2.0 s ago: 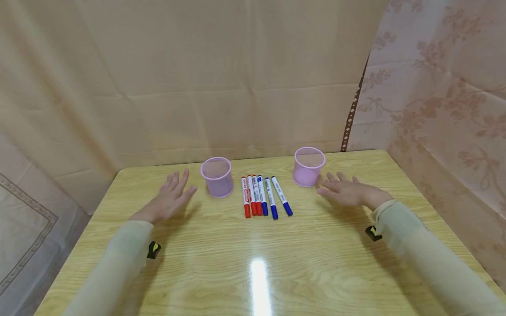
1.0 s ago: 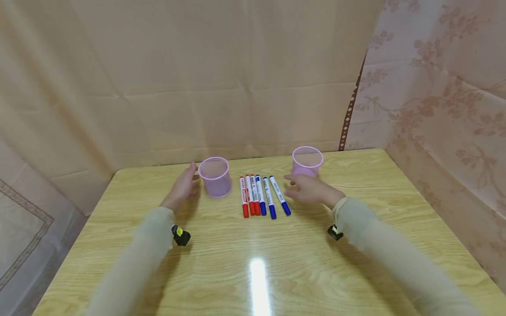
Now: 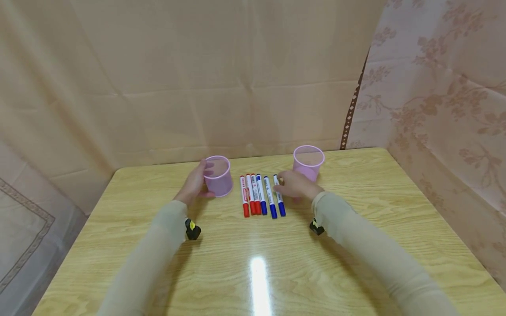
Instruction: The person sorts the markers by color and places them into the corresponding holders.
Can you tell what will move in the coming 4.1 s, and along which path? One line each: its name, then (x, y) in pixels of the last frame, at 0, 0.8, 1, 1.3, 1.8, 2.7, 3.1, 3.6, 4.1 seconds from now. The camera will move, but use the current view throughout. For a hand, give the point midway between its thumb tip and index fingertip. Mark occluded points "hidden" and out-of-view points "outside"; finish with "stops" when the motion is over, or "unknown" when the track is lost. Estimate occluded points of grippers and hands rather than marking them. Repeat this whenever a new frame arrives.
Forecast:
white marker with blue cap: (279, 195) (280, 195) (280, 195) (281, 196) (280, 195) (280, 195) (280, 196) (276, 192) (264, 182)
right hand: (276, 185) (276, 186) (276, 186) (275, 186) (275, 186) (275, 186) (275, 186) (270, 183) (256, 172)

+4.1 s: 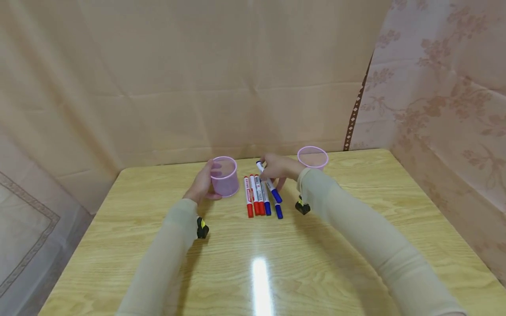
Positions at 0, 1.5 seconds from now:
white marker with blue cap: (269, 182) (230, 156)
right hand: (260, 172) (229, 141)

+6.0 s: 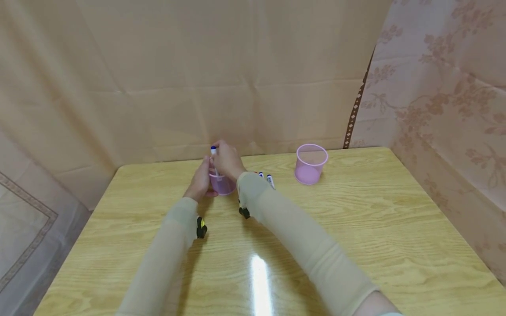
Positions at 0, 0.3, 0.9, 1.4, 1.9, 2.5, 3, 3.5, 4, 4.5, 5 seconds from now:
right hand: (215, 150) (215, 150) (215, 150) (216, 147) (228, 145) (255, 162) (266, 171) (271, 182) stops

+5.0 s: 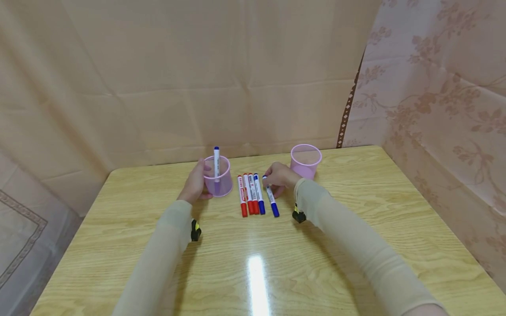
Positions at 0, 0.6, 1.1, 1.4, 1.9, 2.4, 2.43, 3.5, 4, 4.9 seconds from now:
white marker with blue cap: (271, 196) (270, 196) (268, 190) (265, 184) (258, 181) (246, 176) (245, 175) (212, 154) (208, 155) (212, 164)
right hand: (266, 183) (265, 183) (264, 177) (260, 171) (251, 167) (239, 159) (238, 158) (219, 133) (216, 131) (213, 145)

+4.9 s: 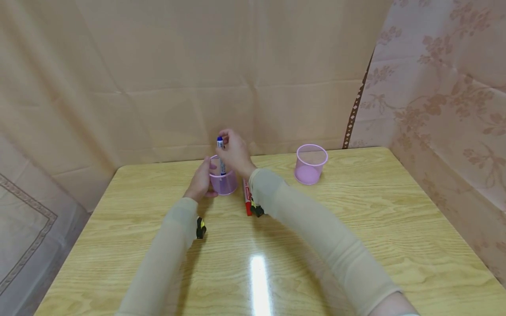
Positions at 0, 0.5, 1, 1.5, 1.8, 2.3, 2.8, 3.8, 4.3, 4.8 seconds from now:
right hand: (220, 143) (218, 147) (216, 150) (216, 153) (218, 153) (218, 153) (218, 154) (218, 153) (219, 151) (224, 146)

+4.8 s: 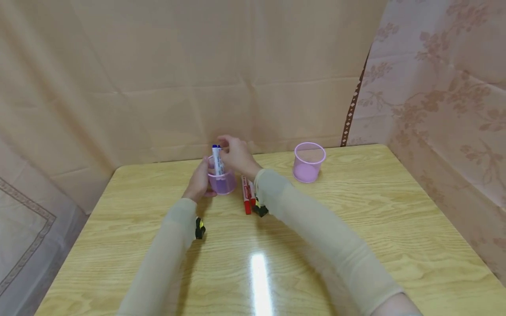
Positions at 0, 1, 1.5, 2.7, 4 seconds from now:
white marker with blue cap: (259, 182) (259, 182) (266, 191) (264, 191) (252, 176)
right hand: (221, 145) (255, 164) (262, 175) (262, 182) (248, 164)

